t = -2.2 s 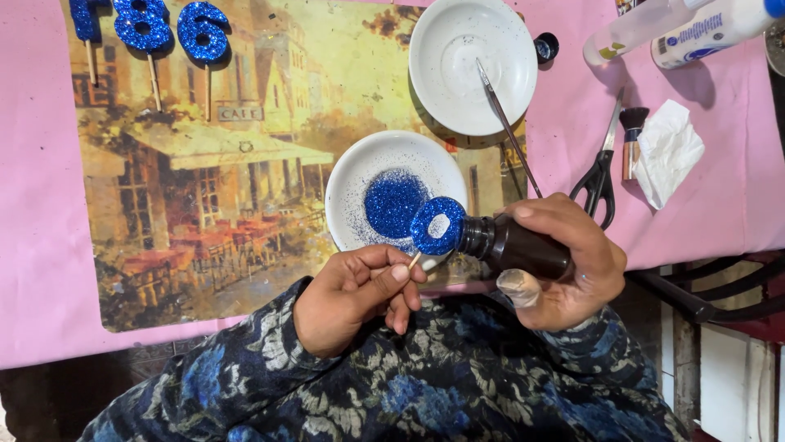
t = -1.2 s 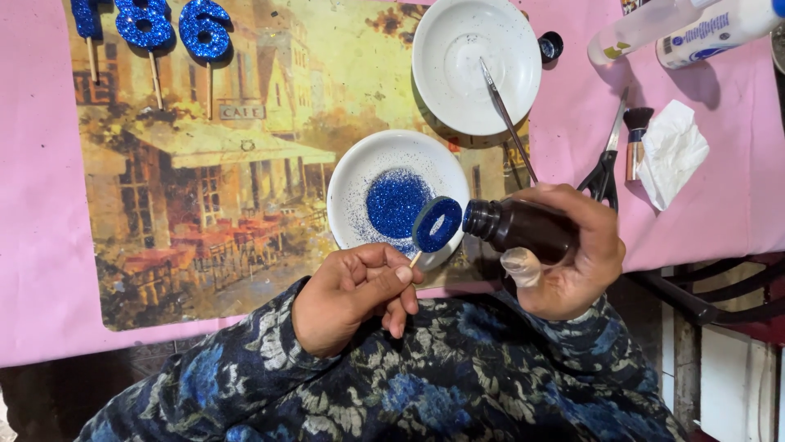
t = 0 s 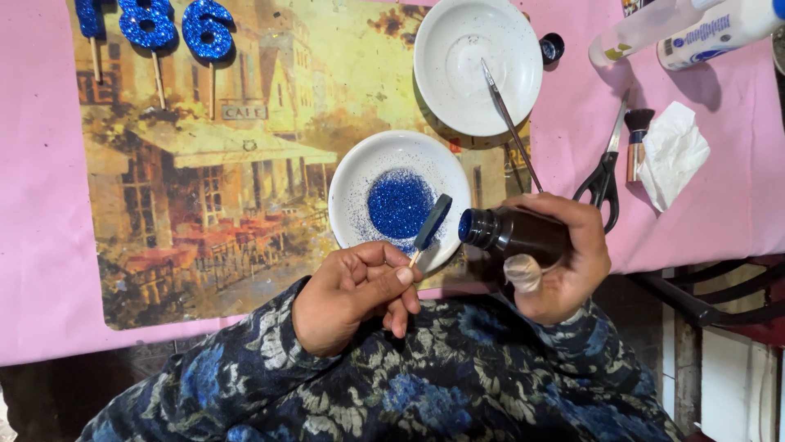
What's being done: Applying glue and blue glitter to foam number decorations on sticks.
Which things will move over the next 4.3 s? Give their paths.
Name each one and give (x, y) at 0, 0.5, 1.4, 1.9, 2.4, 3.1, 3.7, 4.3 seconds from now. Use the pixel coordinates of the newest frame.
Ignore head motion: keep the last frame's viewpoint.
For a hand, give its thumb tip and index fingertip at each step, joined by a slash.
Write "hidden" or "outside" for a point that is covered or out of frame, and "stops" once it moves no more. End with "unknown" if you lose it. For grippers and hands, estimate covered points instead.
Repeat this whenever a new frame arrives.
blue glitter foam number 0 on a stick: (432, 223) (418, 217) (418, 213) (415, 204) stops
dark brown glitter bottle: (515, 235) (536, 235) (600, 136) (600, 143) stops
long thin brown paintbrush: (513, 128) (513, 128) (513, 128) (513, 128) (513, 128) (531, 133) (575, 109) (573, 113)
left hand: (409, 273)/(414, 276) (390, 258)/(404, 269) (387, 249)/(401, 263) (391, 246)/(403, 259) (385, 246)/(400, 246) (389, 251)/(403, 257) (386, 254)/(397, 265) (385, 250)/(398, 263)
right hand: (499, 267)/(522, 204) (545, 268)/(539, 197) (565, 143)/(613, 118) (590, 155)/(649, 118) (554, 170)/(567, 152) (562, 152)/(528, 122) (561, 86)/(547, 97) (552, 99)/(548, 100)

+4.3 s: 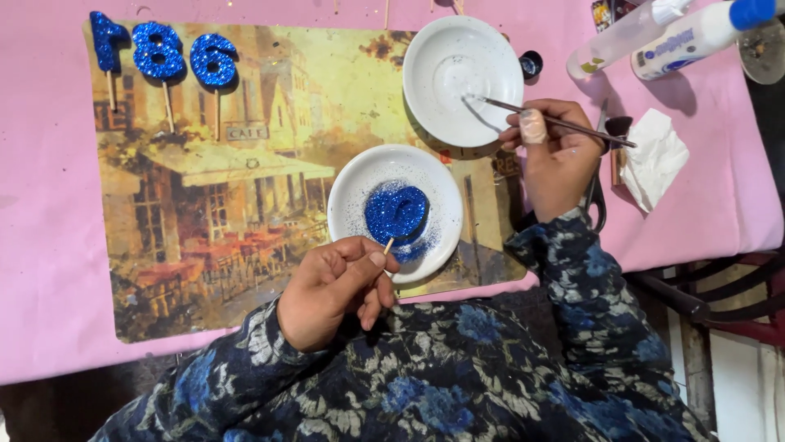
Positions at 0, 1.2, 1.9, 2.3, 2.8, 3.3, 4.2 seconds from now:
long thin brown paintbrush: (549, 120) (524, 284) (519, 302) (507, 307) (526, 246) (535, 251) (536, 251)
right hand: (531, 109)/(527, 110) (507, 280)/(485, 274) (480, 301)/(481, 282) (473, 306)/(474, 285) (507, 255)/(505, 238) (523, 270)/(507, 243) (519, 269)/(506, 242)

